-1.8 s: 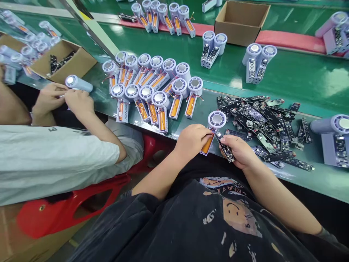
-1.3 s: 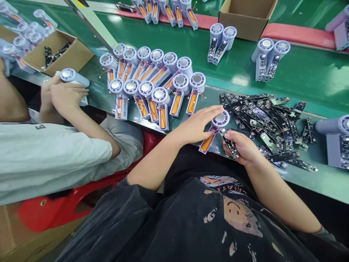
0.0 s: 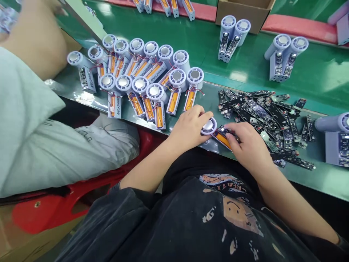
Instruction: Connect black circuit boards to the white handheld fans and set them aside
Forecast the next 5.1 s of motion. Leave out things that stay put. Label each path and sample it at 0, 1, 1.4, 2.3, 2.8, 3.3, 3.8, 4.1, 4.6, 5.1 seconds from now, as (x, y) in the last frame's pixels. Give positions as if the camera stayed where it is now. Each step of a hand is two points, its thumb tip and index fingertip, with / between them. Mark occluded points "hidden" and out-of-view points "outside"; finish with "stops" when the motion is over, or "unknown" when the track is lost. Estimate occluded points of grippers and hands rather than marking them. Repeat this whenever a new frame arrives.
black circuit board: (229, 134) (228, 139) (230, 140) (232, 142) (233, 143) (227, 141) (226, 140) (226, 140) (226, 141) (222, 138)
left hand: (209, 132)/(211, 118) (209, 137)/(218, 126) (210, 137)/(217, 135) (214, 139)/(219, 136) (213, 140)/(222, 135) (212, 136)/(222, 123) stops
right hand: (228, 134)/(224, 126) (223, 139)/(219, 131) (226, 140)/(222, 133) (229, 142)/(227, 135) (229, 143)/(226, 136) (226, 142)/(222, 135) (225, 142)/(222, 135) (224, 142)/(220, 136) (223, 142)/(219, 136) (218, 142)/(223, 126)

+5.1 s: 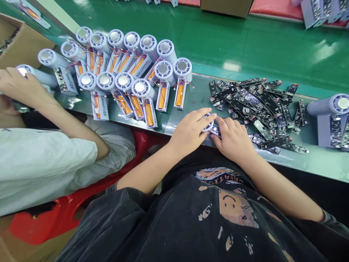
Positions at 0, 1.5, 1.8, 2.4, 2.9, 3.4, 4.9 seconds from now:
white handheld fan: (210, 126) (213, 124) (214, 124) (213, 124) outside hidden outside
black circuit board: (217, 130) (226, 135) (226, 135) (224, 133) outside hidden outside
white handheld fan: (183, 76) (183, 76) (183, 76) (183, 76) (183, 76) (185, 77) (204, 136)
left hand: (206, 128)/(216, 116) (216, 135)/(218, 126) (216, 135)/(217, 127) (211, 136)/(219, 108) (190, 119)/(197, 102) (182, 110)/(184, 98) (195, 138)/(204, 123)
right hand: (213, 135)/(216, 118) (237, 143)/(232, 140) (236, 143)/(232, 140) (224, 141)/(228, 138) outside unknown

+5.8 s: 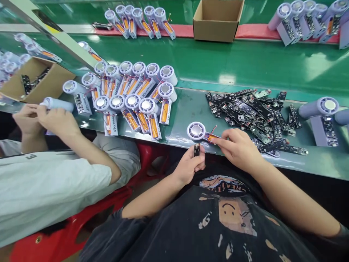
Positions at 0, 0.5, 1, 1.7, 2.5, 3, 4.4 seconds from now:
black circuit board: (197, 151) (192, 146) (189, 142) (188, 144) (191, 145) stops
left hand: (207, 154)/(202, 151) (203, 145)/(199, 147) (196, 140)/(196, 144) (193, 145)/(193, 140) (191, 145)/(198, 139) (191, 147)/(198, 138) (196, 145)/(196, 145)
right hand: (218, 145)/(211, 143) (200, 146)/(202, 145) (199, 140)/(196, 141) (199, 139)/(199, 145) (197, 138)/(200, 146) (205, 144)/(203, 134) (201, 144)/(199, 146)

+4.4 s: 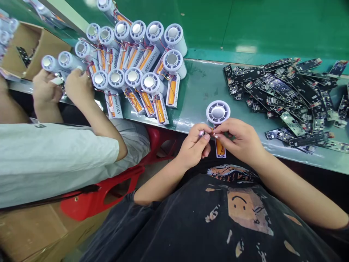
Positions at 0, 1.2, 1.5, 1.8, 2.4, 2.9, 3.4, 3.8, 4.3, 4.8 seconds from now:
black circuit board: (202, 135) (203, 138) (202, 134) (207, 134) (206, 133) (210, 134) (211, 132) (214, 133) (208, 133) (209, 132)
left hand: (210, 135)/(209, 133) (212, 136)/(213, 137) (212, 135)/(206, 128) (211, 135)/(208, 130) (211, 137)/(209, 130) (211, 135)/(210, 127) (209, 134)/(208, 131) (209, 134)/(212, 136) (216, 136)/(214, 136) (211, 135)/(207, 126)
right hand: (216, 134)/(213, 136) (216, 134)/(213, 137) (215, 132)/(214, 136) (214, 132)/(213, 136) (213, 130)/(213, 137) (217, 132)/(211, 130) (220, 133)/(218, 127) (222, 133)/(216, 132) (216, 133)/(213, 133) (216, 131)/(214, 135)

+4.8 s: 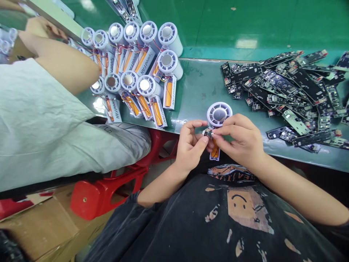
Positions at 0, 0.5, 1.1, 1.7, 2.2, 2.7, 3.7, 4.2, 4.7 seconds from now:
black circuit board: (207, 134) (210, 135) (211, 137) (220, 142) (226, 145) (224, 146) (234, 143) (233, 144) (229, 143)
left hand: (209, 137)/(205, 128) (212, 139)/(212, 132) (211, 141)/(213, 135) unknown
right hand: (214, 133)/(212, 137) (214, 131)/(217, 142) (215, 133)/(212, 136) (213, 154)/(225, 152) (222, 148)/(224, 156) (217, 146)/(219, 153) (226, 137)/(226, 147) (225, 138)/(226, 148) (220, 138)/(223, 148)

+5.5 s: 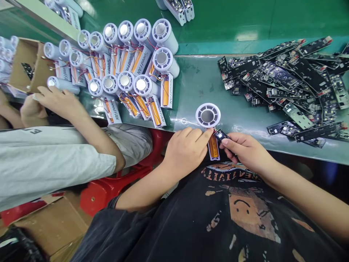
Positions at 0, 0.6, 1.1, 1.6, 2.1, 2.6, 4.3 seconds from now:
white handheld fan: (209, 123) (210, 124) (211, 122) (211, 124) (213, 126) (218, 128) hidden
black circuit board: (225, 143) (222, 137) (230, 133) (230, 133) (226, 130) (224, 129) hidden
left hand: (204, 139)/(211, 130) (204, 140)/(209, 131) (208, 125)/(218, 108) (209, 127)/(217, 109) (213, 131)/(217, 111) (217, 131)/(223, 121) (196, 130)/(218, 126)
right hand: (219, 140)/(223, 150) (218, 138)/(224, 148) (228, 136)/(225, 125) (227, 135)/(223, 130) (226, 138)/(221, 120) (226, 143)/(223, 120) (314, 113)/(322, 93)

